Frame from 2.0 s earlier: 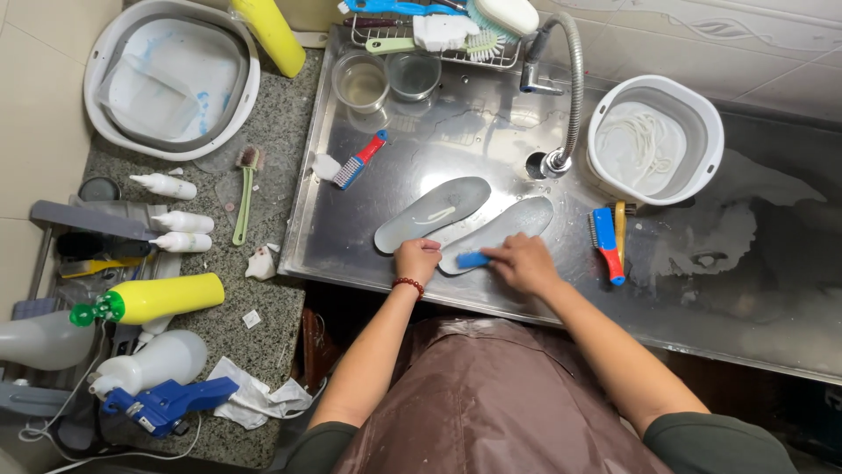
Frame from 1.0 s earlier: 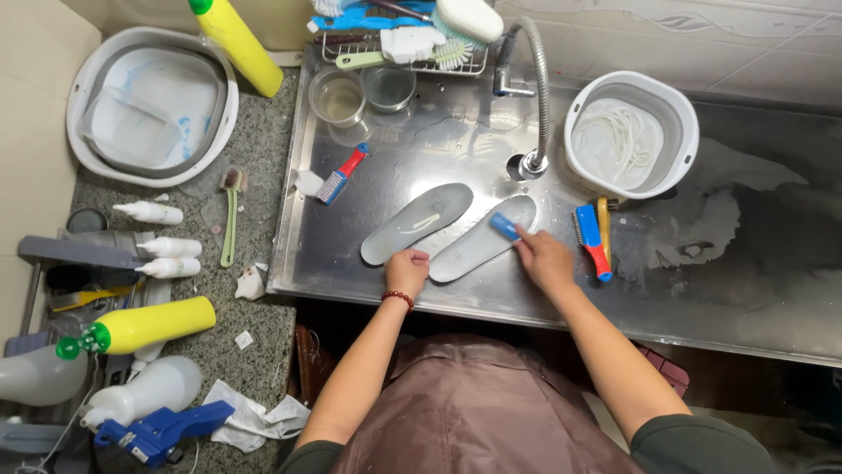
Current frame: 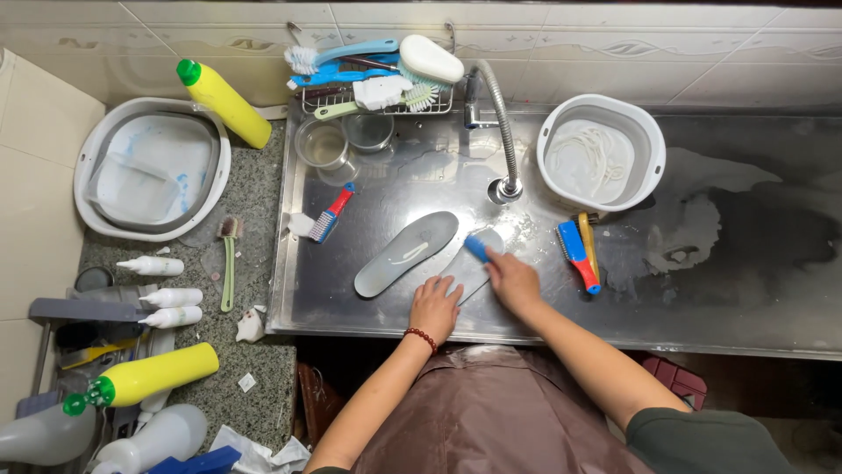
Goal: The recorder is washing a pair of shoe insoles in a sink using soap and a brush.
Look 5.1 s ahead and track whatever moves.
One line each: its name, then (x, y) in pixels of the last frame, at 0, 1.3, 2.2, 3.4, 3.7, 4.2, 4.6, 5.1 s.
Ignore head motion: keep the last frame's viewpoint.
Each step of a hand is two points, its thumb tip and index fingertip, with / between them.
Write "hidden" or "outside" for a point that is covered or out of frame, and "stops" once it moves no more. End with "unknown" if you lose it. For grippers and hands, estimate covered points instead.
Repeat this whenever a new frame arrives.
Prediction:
small blue scrub brush with red handle: (482, 253) (467, 272) (473, 250) (480, 280) (474, 291) (463, 300) (474, 291) (476, 267)
left hand: (456, 311)/(461, 289) (456, 312)/(459, 291) (454, 312)/(453, 293) (457, 311)/(447, 297) (453, 309)/(444, 288) (448, 314)/(434, 272) stops
right hand: (490, 267)/(490, 252) (485, 268)/(484, 253) (468, 275)/(466, 261) (491, 290)/(488, 273) (486, 297)/(482, 279) (484, 295)/(477, 281) (492, 290)/(478, 284) (491, 276)/(484, 263)

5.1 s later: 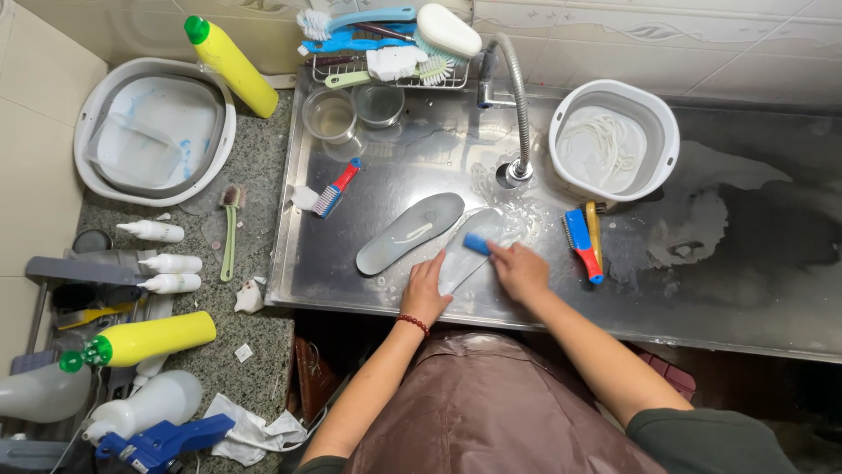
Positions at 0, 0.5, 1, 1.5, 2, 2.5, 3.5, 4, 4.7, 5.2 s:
small blue scrub brush with red handle: (483, 248) (500, 216) (468, 254) (522, 211) (490, 231) (542, 223) (510, 221) (468, 256) (478, 234) (461, 239)
left hand: (451, 300)/(444, 250) (449, 298)/(442, 253) (451, 296)/(444, 253) (449, 298)/(444, 263) (449, 295)/(444, 268) (441, 277)/(439, 271) (448, 293)/(459, 270) stops
right hand: (497, 258)/(491, 244) (496, 236)/(494, 222) (481, 258)/(477, 242) (521, 228)/(523, 213) (495, 246)/(492, 231) (537, 238)/(541, 223) (498, 249)/(497, 234) (487, 260)/(487, 244) (493, 238)/(491, 224) (476, 244)/(474, 229)

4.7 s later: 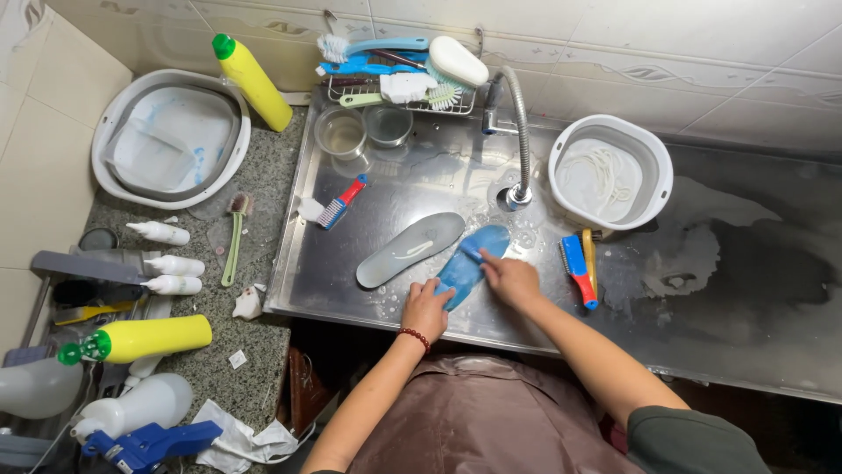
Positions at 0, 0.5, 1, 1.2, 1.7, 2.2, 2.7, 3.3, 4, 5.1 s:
grey insole with blue underside: (470, 265) (472, 265) (470, 265) (467, 264) (471, 261) (471, 264) (477, 264) (472, 263) (489, 270) (485, 261)
small blue scrub brush with red handle: (476, 255) (459, 260) (501, 246) (497, 240) (498, 243) (499, 265) (474, 298) (463, 306) (558, 305) (475, 287)
left hand: (442, 310)/(455, 288) (442, 311)/(456, 291) (440, 311)/(453, 290) (441, 312)/(453, 292) (441, 313)/(453, 292) (441, 312)/(452, 290) (443, 311)/(443, 271) (445, 315)/(442, 271) (488, 268)/(509, 267) (458, 311)/(467, 285)
right hand: (491, 260)/(489, 246) (474, 265)/(472, 250) (501, 258)/(503, 241) (504, 253)/(507, 239) (498, 267)/(500, 251) (499, 285)/(496, 268) (497, 297)/(485, 288) (491, 298)/(474, 291) (555, 318)/(563, 300) (502, 290)/(494, 271)

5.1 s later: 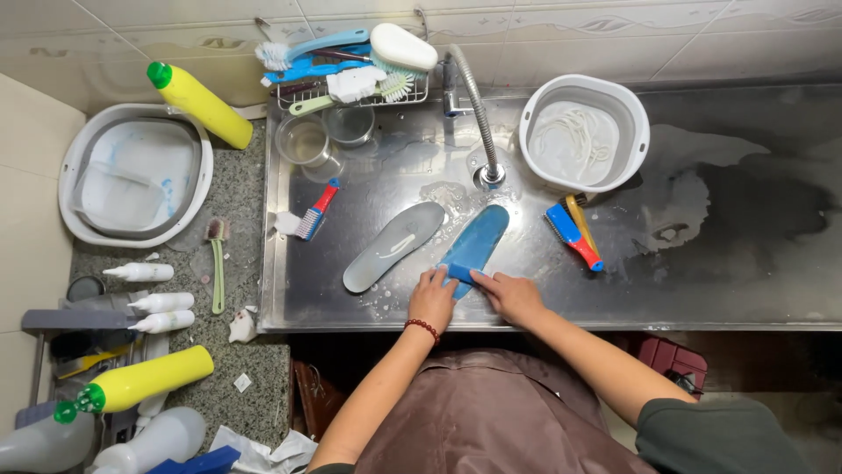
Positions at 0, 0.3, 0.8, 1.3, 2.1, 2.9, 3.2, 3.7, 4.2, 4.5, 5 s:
small blue scrub brush with red handle: (467, 275) (467, 267) (456, 246) (501, 228) (494, 217) (481, 210) (468, 228) (489, 207) (490, 247) (496, 235) (482, 253)
left hand: (453, 302)/(458, 275) (451, 305)/(455, 279) (458, 308)/(457, 283) (473, 292)/(468, 269) (477, 291)/(479, 257) stops
right hand: (495, 274)/(484, 256) (492, 268)/(482, 250) (475, 257)/(465, 240) (497, 246)/(501, 226) (493, 239)/(498, 219) (484, 233)/(479, 217) (484, 234)/(478, 219) (486, 231)/(483, 215) (493, 256)/(497, 237) (493, 252)/(497, 234) (492, 263)/(487, 245)

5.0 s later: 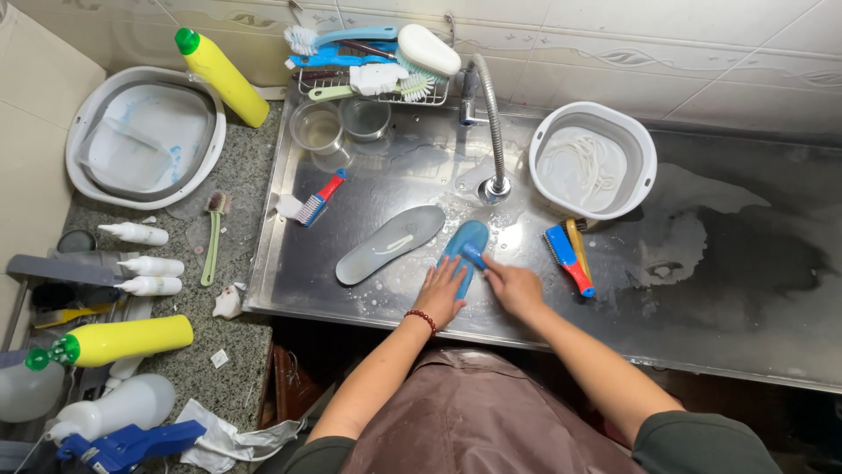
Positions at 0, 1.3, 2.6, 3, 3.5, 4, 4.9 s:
grey insole with blue underside: (458, 262) (435, 266) (424, 266) stops
small blue scrub brush with red handle: (478, 258) (495, 228) (513, 220) (468, 237) (528, 229) (515, 227) (514, 230)
left hand: (463, 301)/(464, 262) (431, 302)/(446, 273) (419, 302)/(433, 273) (419, 302)/(433, 275) stops
right hand: (486, 268)/(483, 250) (496, 244)/(494, 228) (518, 233)/(519, 225) (477, 246)/(474, 233) (523, 251)/(522, 236) (508, 248)/(509, 235) (483, 240)/(473, 219)

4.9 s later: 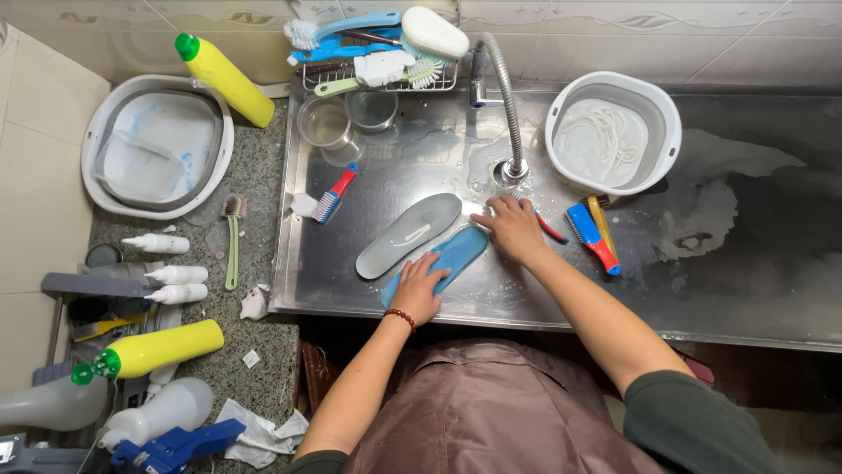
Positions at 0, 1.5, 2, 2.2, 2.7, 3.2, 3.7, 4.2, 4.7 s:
grey insole with blue underside: (438, 265) (436, 268) (437, 266) (443, 247) (444, 260) (449, 256) (468, 247) (466, 218) (438, 209)
flexible chrome faucet hose: (508, 95) (508, 95) (508, 95) (490, 102) (474, 107) (466, 108) (470, 117) stops
left hand: (435, 297)/(448, 274) (429, 291)/(433, 252) (429, 291)/(434, 256) (434, 275)/(428, 243) (420, 252)/(433, 239) (432, 248)/(439, 236) (460, 236)/(457, 221) (457, 211)/(458, 202) (428, 203)/(431, 197)
right hand: (498, 229)/(486, 209) (539, 250)/(526, 241) (556, 178)/(546, 168) (505, 164)/(502, 157) (515, 91)/(510, 86) (452, 192)/(440, 172) (460, 191)/(453, 184) (480, 221)/(495, 200) (453, 230)/(453, 218)

